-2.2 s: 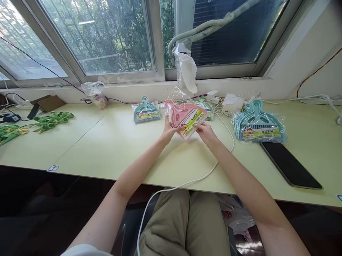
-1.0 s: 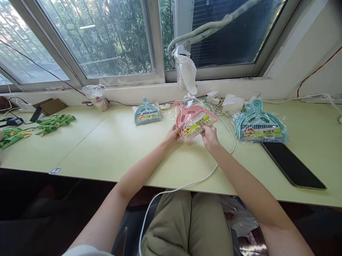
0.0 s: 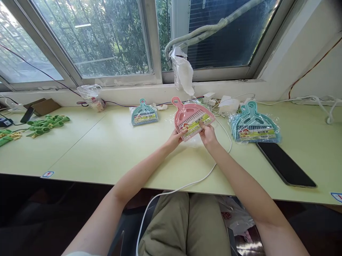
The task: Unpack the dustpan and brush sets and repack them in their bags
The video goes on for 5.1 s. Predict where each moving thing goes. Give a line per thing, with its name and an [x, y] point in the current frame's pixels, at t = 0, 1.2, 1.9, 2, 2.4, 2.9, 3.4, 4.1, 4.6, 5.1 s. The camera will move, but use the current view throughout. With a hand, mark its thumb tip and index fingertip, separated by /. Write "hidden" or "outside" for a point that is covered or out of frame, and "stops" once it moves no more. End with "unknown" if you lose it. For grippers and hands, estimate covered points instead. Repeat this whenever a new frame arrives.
bagged pink dustpan and brush set: [192, 119] [191, 118] [181, 120] [181, 120] [182, 122] [183, 123] [184, 124] [188, 121] [182, 120] [165, 115]
left hand: [189, 129]/[188, 125] [188, 131]/[187, 125] [174, 128]/[176, 124] [175, 129]/[177, 124] [173, 130]/[176, 127] [175, 132]/[178, 130] [179, 134]/[180, 133] [178, 124]/[181, 126] [171, 126]/[170, 125] [157, 124]/[153, 126]
right hand: [199, 121]/[201, 119] [200, 119]/[200, 119] [198, 127]/[196, 115] [198, 124]/[196, 117] [198, 123]/[198, 125] [198, 122]/[202, 125] [198, 123]/[202, 125] [198, 125]/[199, 123] [191, 128]/[192, 125] [176, 125]/[178, 128]

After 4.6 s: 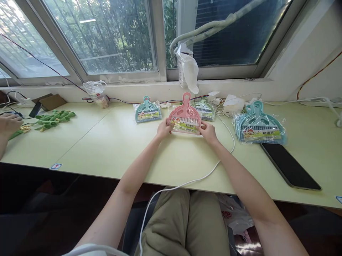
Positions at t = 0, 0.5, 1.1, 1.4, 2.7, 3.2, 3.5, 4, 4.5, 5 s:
bagged pink dustpan and brush set: [185, 119] [168, 112] [152, 114] [148, 115] [146, 111] stops
left hand: [175, 124]/[173, 123] [160, 122]/[156, 123] [144, 121]/[141, 122] [140, 121]/[135, 120] [146, 121]/[145, 118] [147, 123]/[143, 116] [149, 121]/[150, 119] [152, 121]/[155, 123] [152, 122]/[155, 119] [151, 121]/[154, 117]
right hand: [195, 127]/[195, 123] [179, 123]/[181, 126] [163, 119]/[166, 121] [159, 118]/[161, 114] [155, 119]/[155, 121] [155, 120]/[157, 121] [156, 119]/[157, 121] [154, 120]/[155, 122] [158, 115]/[158, 116] [221, 114]/[222, 117]

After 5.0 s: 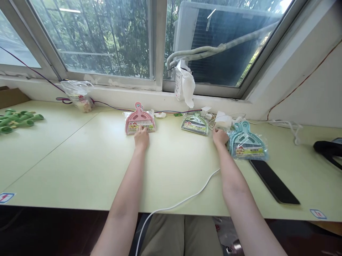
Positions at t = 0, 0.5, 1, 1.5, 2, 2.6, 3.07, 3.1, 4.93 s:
green dustpan: [196, 123] [196, 123] [199, 129] [179, 135] [177, 130] [181, 132] [175, 135] [175, 135] [189, 132]
green brush with gray bristles: [196, 123] [196, 123] [199, 129] [179, 135] [177, 130] [180, 132] [175, 135] [175, 135] [189, 132]
colorful paper label: [194, 127] [194, 127] [201, 134] [180, 142] [180, 137] [184, 141] [181, 144] [180, 144] [197, 139]
clear plastic bag: [196, 124] [196, 124] [199, 130] [180, 136] [179, 132] [185, 133] [180, 135] [179, 135] [157, 128]
left hand: [146, 132]/[149, 127] [145, 131]/[148, 127] [169, 130]/[172, 131] [175, 136]/[174, 133] [171, 130]/[171, 130] [171, 131]/[174, 130] [160, 125]/[165, 128] [160, 125]/[164, 128] [154, 123]/[156, 124]
right hand: [214, 128]/[214, 131] [208, 127]/[208, 128] [217, 129]/[216, 129] [193, 140]/[190, 135] [188, 140]/[186, 143] [190, 139]/[192, 139] [187, 140]/[188, 140] [186, 140]/[188, 140] [201, 135]/[202, 136]

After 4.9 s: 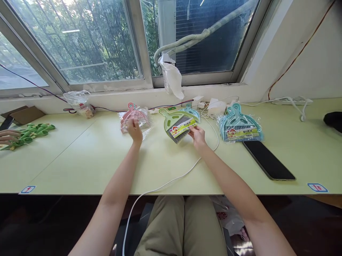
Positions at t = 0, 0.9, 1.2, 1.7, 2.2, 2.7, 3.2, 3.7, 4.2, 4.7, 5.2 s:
green dustpan: [179, 124] [167, 125] [168, 125] [175, 130] [174, 132] [159, 125] [167, 138] [167, 138] [164, 137] [171, 140] [171, 137]
green brush with gray bristles: [179, 124] [168, 126] [168, 126] [178, 128] [178, 131] [179, 131] [199, 140] [201, 142] [190, 136] [183, 141] [171, 137]
colorful paper label: [183, 128] [193, 131] [197, 131] stops
clear plastic bag: [136, 120] [138, 130] stops
left hand: [142, 118]/[145, 120] [155, 122]/[155, 124] [157, 123]/[155, 121] [173, 132]/[168, 123] [174, 130]/[175, 123] [146, 119]/[148, 125] [158, 131]/[157, 134] [158, 131]/[158, 133] [156, 130]/[158, 130] [175, 133]/[175, 130] [167, 127]/[168, 128]

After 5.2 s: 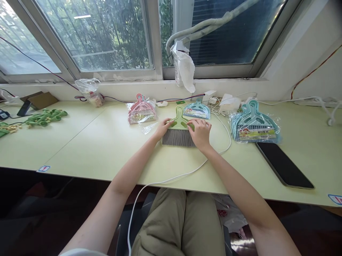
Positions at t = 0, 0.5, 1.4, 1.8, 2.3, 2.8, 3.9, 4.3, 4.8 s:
green dustpan: [178, 131] [182, 134] [185, 134] [184, 135] [181, 125] [176, 119] [176, 119] [175, 120] [184, 126]
green brush with gray bristles: [178, 132] [182, 134] [185, 134] [184, 135] [181, 126] [177, 120] [176, 121] [176, 121] [184, 127]
colorful paper label: [212, 126] [212, 126] hidden hidden [205, 134] [204, 133] [200, 140] [194, 139] [185, 131]
left hand: [175, 120]/[175, 122] [180, 124]/[179, 122] [182, 125]/[178, 126] [180, 131]/[181, 130] [174, 125]/[174, 119] [171, 122]/[167, 113] [171, 122]/[168, 114] [171, 122]/[167, 113] [179, 127]/[178, 120]
right hand: [189, 125]/[187, 124] [186, 124]/[187, 122] [187, 125]/[191, 125] [193, 119]/[190, 124] [202, 130]/[201, 127] [202, 130]/[201, 127] [203, 128]/[204, 127] [198, 129]/[202, 130] [190, 126]/[197, 127]

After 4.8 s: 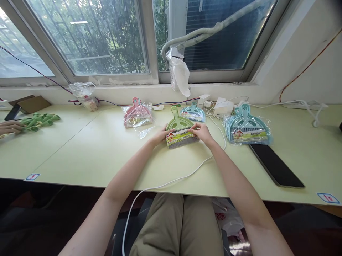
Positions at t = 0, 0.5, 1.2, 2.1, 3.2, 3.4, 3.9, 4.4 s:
green dustpan: [180, 129] [178, 129] [178, 130] [178, 128] [176, 123] [176, 123] [179, 122] [175, 129]
green brush with gray bristles: [180, 130] [178, 129] [178, 130] [178, 129] [176, 123] [177, 123] [179, 122] [175, 129]
colorful paper label: [180, 135] [181, 135] [180, 137] [181, 136] [179, 128] [179, 128] [182, 127] [179, 131]
left hand: [175, 130]/[175, 123] [174, 130]/[172, 122] [174, 135]/[173, 123] [174, 135]/[173, 123] [173, 129]/[168, 119] [173, 129]/[169, 119] [154, 120]/[153, 114] [158, 126]/[156, 122]
right hand: [186, 129]/[192, 130] [190, 128]/[193, 130] [191, 129]/[192, 130] [193, 126]/[194, 128] [182, 130]/[182, 130] [181, 130]/[182, 129] [183, 128]/[185, 127] [180, 132]/[182, 131]

